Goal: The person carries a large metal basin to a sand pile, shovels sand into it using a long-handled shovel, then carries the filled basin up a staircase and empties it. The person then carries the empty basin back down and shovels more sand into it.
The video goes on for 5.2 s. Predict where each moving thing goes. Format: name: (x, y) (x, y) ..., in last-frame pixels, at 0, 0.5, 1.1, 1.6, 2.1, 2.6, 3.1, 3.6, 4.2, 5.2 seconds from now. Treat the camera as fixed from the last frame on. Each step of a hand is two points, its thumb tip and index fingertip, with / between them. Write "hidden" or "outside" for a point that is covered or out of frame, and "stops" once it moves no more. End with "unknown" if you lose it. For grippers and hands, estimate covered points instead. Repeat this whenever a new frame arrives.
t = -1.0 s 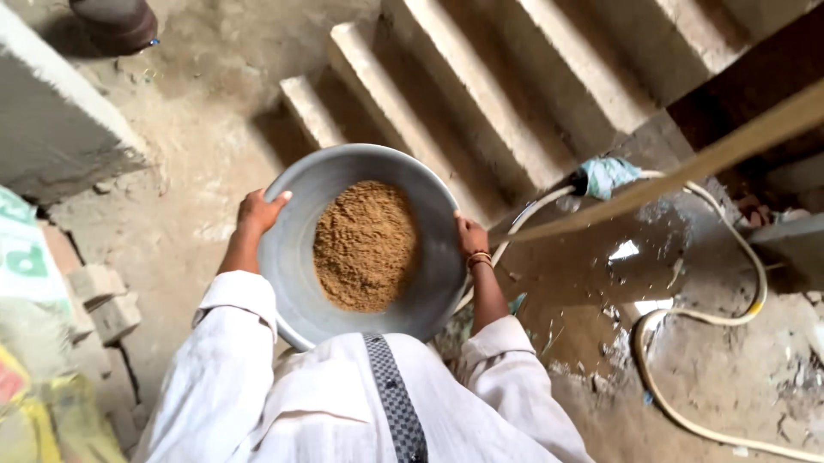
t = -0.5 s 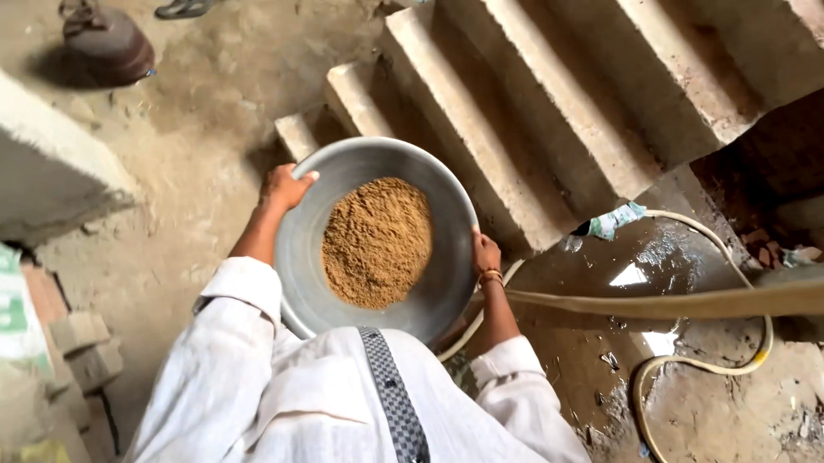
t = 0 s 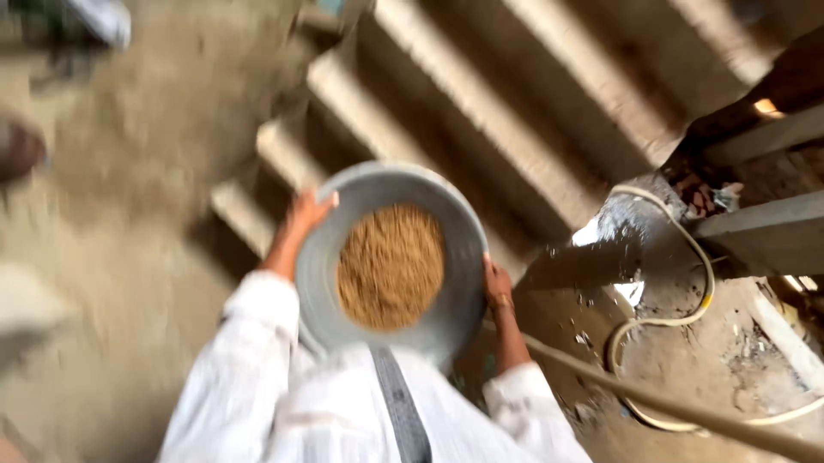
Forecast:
large metal basin of sand: (390, 266) (444, 201) (505, 167) (544, 103) (594, 13) outside outside outside outside outside
left hand: (335, 200)/(319, 197) (423, 104)/(407, 93) (519, 73)/(505, 66) outside outside outside outside outside outside outside
right hand: (485, 256)/(485, 267) (567, 237)/(554, 267) (607, 149)/(603, 174) (653, 72)/(645, 106) outside/(695, 4) outside outside outside outside outside

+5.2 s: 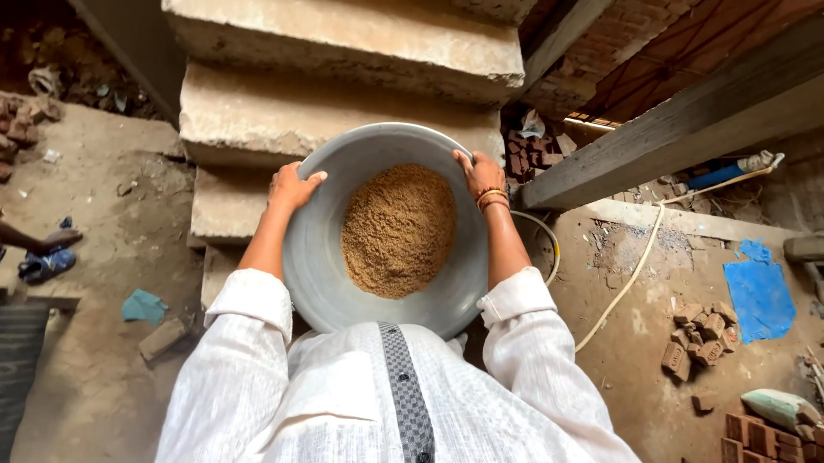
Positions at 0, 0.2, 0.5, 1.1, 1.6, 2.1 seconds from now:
large metal basin of sand: (388, 233) (394, 209) (406, 172) (411, 97) outside outside
left hand: (324, 175)/(304, 166) (338, 146)/(319, 138) (352, 95)/(334, 89) (353, 11)/(334, 8) outside outside
right hand: (453, 151)/(469, 170) (464, 131)/(478, 151) (482, 92)/(493, 116) (488, 17)/(501, 51) outside outside

